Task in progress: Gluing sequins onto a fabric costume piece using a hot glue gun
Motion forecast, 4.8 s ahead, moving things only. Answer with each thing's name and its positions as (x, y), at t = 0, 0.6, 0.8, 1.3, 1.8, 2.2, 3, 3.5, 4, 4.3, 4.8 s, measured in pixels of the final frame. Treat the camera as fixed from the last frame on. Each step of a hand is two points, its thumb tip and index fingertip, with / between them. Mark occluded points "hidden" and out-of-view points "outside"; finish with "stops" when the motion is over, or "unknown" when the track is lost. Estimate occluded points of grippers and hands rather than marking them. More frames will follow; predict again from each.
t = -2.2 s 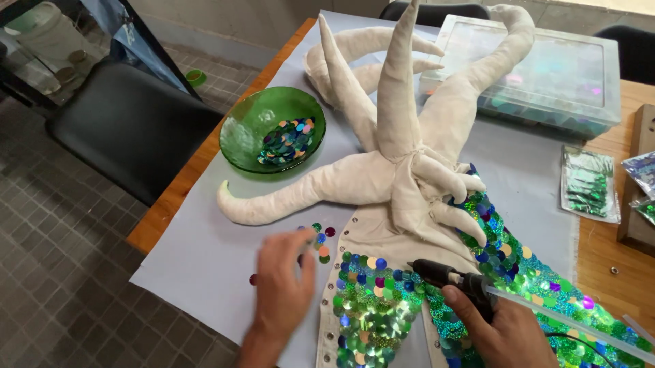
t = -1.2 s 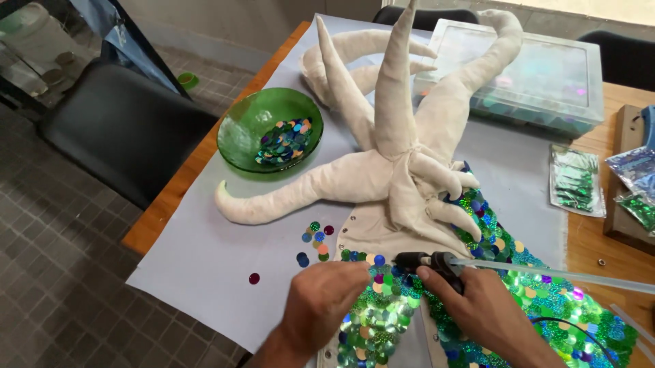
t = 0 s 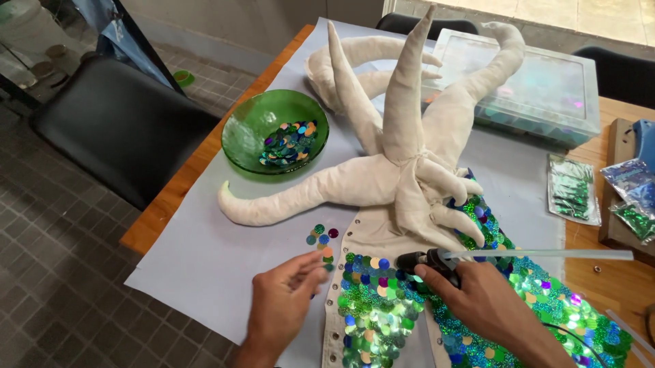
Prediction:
black hot glue gun: (430, 264) (430, 260) (431, 259) (433, 262) (430, 260) (430, 258) (431, 259) (429, 260) (428, 264) (447, 265) (462, 280)
left hand: (322, 275)/(321, 251) (358, 277)/(358, 270) (358, 274)/(361, 270) (359, 283)/(368, 274) (373, 290)/(374, 276) (370, 283)/(369, 269) (383, 294)/(380, 285) (379, 272)/(372, 258) (379, 271)/(370, 256) (388, 268)/(376, 254) (392, 268)/(375, 254)
right hand: (419, 267)/(457, 304) (417, 263)/(457, 294) (417, 262)/(457, 294) (421, 264)/(458, 297) (418, 262)/(456, 295) (417, 262)/(456, 294) (418, 263)/(455, 294) (414, 264)/(455, 298) (412, 269)/(459, 300) (432, 269)/(467, 306) (446, 286)/(476, 322)

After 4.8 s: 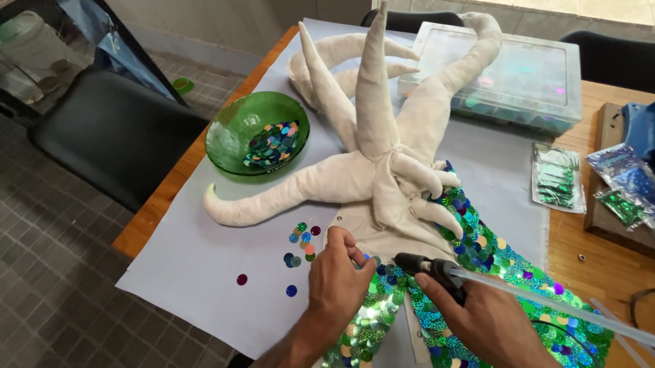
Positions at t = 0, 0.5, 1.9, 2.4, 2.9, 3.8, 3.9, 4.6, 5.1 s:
black hot glue gun: (435, 272) (481, 289) (520, 290) (542, 279) (531, 286) (421, 266) (414, 261) (413, 254) (429, 254)
left hand: (370, 263)/(353, 249) (348, 275)/(375, 256) (328, 281)/(369, 250) (287, 266)/(291, 244) (278, 250)/(281, 254) (363, 268)/(375, 261) (366, 265)/(368, 248) (366, 264)/(352, 248) (375, 264)/(359, 250)
right hand: (419, 278)/(450, 314) (472, 295)/(477, 293) (504, 304)/(488, 266) (514, 299)/(511, 273) (492, 294)/(486, 286) (407, 269)/(432, 295) (399, 262)/(429, 293) (396, 256)/(445, 281) (413, 255)/(441, 293)

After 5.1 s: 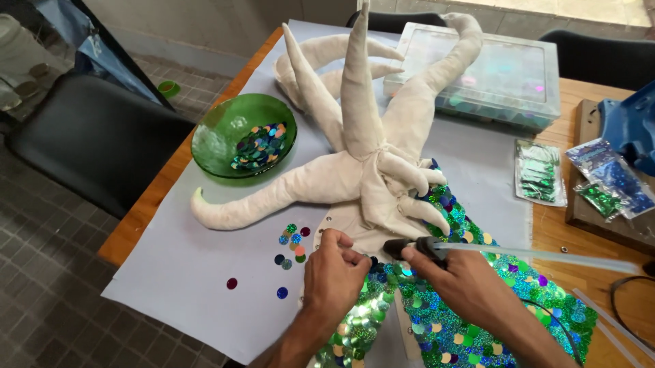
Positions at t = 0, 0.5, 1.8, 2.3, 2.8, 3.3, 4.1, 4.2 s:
black hot glue gun: (420, 250) (435, 258) (495, 276) (486, 278) (487, 278) (486, 276) (474, 277) (474, 277)
teal glitter sequin: (283, 239) (283, 239) (283, 239) (283, 239) (283, 239) (283, 239) (287, 244) (298, 251)
left hand: (367, 262)/(351, 248) (369, 259)/(355, 249) (357, 266)/(355, 258) (350, 278)/(373, 255) (343, 267)/(365, 242) (270, 253)/(274, 241) (286, 244)/(287, 243) (299, 254)/(298, 249)
right hand: (405, 251)/(432, 288) (424, 260)/(451, 294) (493, 279)/(478, 277) (484, 280)/(469, 276) (488, 280)/(483, 270) (486, 279)/(477, 277) (471, 282)/(464, 273) (470, 279)/(468, 273)

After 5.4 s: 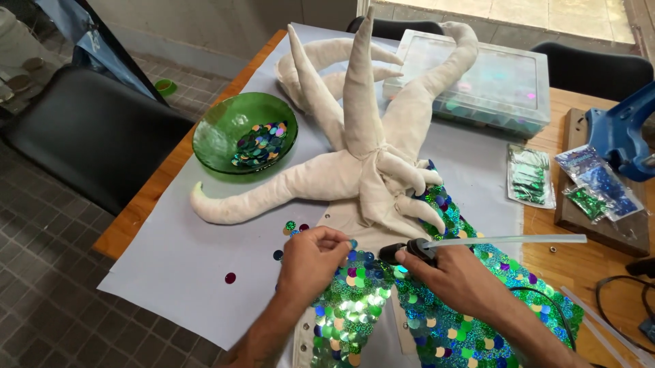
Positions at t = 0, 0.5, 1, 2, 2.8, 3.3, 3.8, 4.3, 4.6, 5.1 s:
black hot glue gun: (409, 251) (410, 251) (409, 253) (451, 268) (454, 271) (467, 265) (474, 264) (482, 260) (480, 261) (476, 262)
teal glitter sequin: (353, 244) (361, 248) (365, 249) (382, 257) (381, 255) (381, 254) (381, 254) (381, 254) hidden hidden
left hand: (350, 248)/(350, 246) (357, 250)/(359, 248) (362, 250)/(362, 250) (377, 256)/(374, 257) (377, 251)/(374, 257) (359, 255)/(383, 254) (349, 257)/(379, 246) (351, 271)/(382, 252) (351, 268)/(382, 251) (290, 269)/(294, 243)
right hand: (397, 254)/(423, 286) (396, 251)/(427, 282) (393, 255)/(431, 281) (439, 270)/(471, 307) (441, 273)/(466, 309) (459, 267)/(456, 289) (467, 266)/(459, 282) (474, 262)/(461, 273) (473, 263)/(461, 271) (463, 268)/(456, 274)

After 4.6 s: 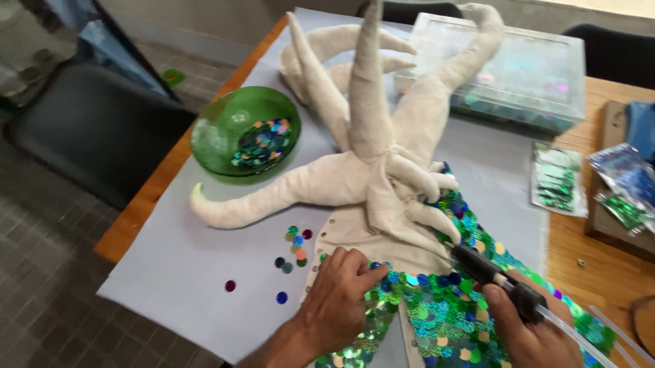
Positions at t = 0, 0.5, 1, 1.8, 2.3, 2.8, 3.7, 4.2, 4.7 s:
black hot glue gun: (498, 281) (493, 282) (455, 282) (434, 273) (434, 274) (447, 273) (519, 291) (516, 289) (514, 287)
left hand: (355, 283)/(389, 266) (290, 281)/(296, 253) (301, 268)/(300, 266) (362, 288)/(367, 288) (361, 294)/(369, 293) (390, 281)/(390, 277) (378, 287)/(399, 270) (367, 290)/(400, 265) (357, 289)/(398, 266)
right hand: (490, 284)/(477, 290) (478, 288)/(471, 292) (444, 285)/(473, 322) (419, 273)/(460, 310) (417, 275)/(461, 311) (431, 274)/(469, 310) (510, 291)/(516, 326) (507, 287)/(511, 317) (503, 288)/(500, 319)

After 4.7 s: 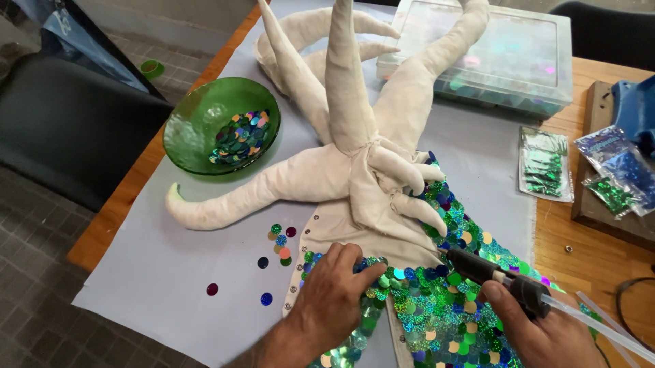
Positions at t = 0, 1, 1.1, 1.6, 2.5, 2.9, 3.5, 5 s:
black hot glue gun: (499, 279) (480, 275) (480, 278) (433, 269) (427, 268) (430, 271) (459, 249) (529, 310)
left hand: (341, 288)/(382, 262) (281, 243)/(281, 238) (277, 243)/(278, 242) (358, 278)/(356, 260) (359, 274)/(360, 270) (362, 267)/(365, 265) (384, 271)/(363, 256) (371, 269)/(401, 262)
right hand: (488, 280)/(485, 311) (474, 276)/(470, 306) (472, 279)/(469, 307) (420, 268)/(456, 304) (414, 270)/(453, 302) (412, 272)/(448, 305) (413, 273)/(427, 247) (481, 298)/(499, 284)

